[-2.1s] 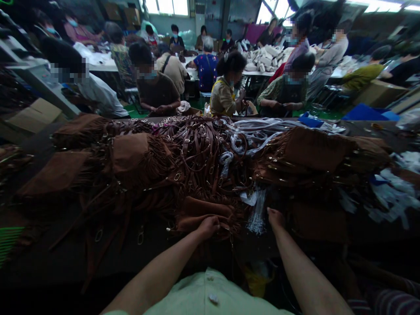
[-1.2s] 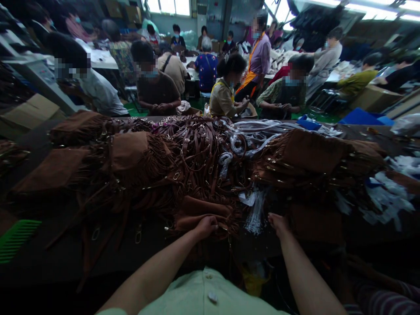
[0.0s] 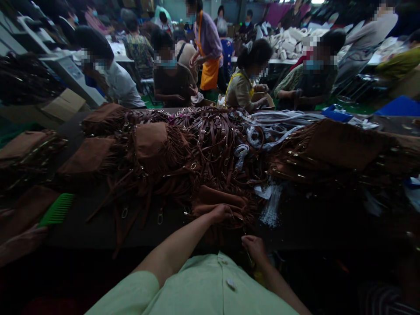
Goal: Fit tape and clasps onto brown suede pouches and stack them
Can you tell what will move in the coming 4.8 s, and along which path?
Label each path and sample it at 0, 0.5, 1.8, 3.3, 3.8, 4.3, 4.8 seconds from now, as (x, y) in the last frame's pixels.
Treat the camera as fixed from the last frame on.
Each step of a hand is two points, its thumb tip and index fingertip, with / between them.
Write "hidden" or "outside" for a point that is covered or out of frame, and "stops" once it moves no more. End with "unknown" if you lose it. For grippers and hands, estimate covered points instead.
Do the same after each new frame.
coiled white tape bundle: (241, 155) (241, 155) (241, 155) (241, 155) (241, 155) (251, 144) (231, 170)
left hand: (233, 217)/(233, 217) (237, 216)/(233, 218) (234, 214)/(232, 216) (233, 211)/(230, 209) (242, 165)/(243, 163) (251, 143)/(253, 143) unknown
right hand: (243, 237)/(241, 240) (240, 238)/(238, 241) (235, 229)/(231, 232) (231, 213)/(230, 213) stops

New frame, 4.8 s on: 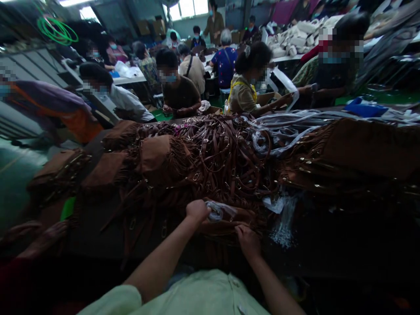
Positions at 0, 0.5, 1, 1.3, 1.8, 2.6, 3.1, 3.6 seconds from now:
coiled white tape bundle: (234, 182) (205, 220) stops
right hand: (237, 228)/(236, 231) (237, 227)/(236, 228) (236, 226)/(235, 228) (235, 227)/(234, 230) (235, 227)/(235, 231) (241, 221)/(237, 221) (243, 211)/(244, 211) (238, 218)/(239, 217)

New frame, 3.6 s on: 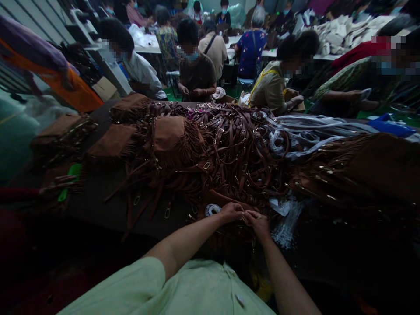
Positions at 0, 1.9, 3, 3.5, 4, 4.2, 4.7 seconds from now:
coiled white tape bundle: (213, 211) (224, 221) (238, 255) (228, 235) hidden hidden hidden
left hand: (244, 214)/(244, 214) (212, 212)/(217, 208) (223, 218)/(224, 218) (231, 225)/(233, 220) (231, 231)/(234, 227) (220, 224)/(219, 221) (208, 224)/(202, 228)
right hand: (245, 213)/(245, 212) (248, 222)/(238, 218) (243, 247)/(231, 238) (238, 231)/(239, 230) unknown

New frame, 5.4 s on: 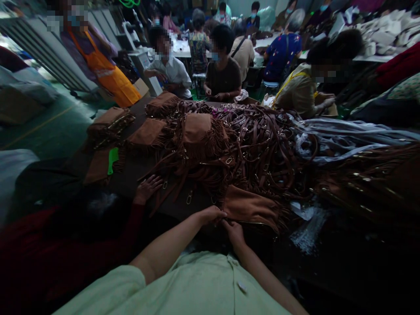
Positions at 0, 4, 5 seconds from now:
brown fringed suede pouch: (198, 130) (204, 131) (237, 182)
left hand: (230, 213)/(222, 219) (206, 138)/(207, 140) (248, 201)/(250, 202)
right hand: (223, 219)/(223, 226) (267, 206)/(267, 199) (280, 207)/(273, 210)

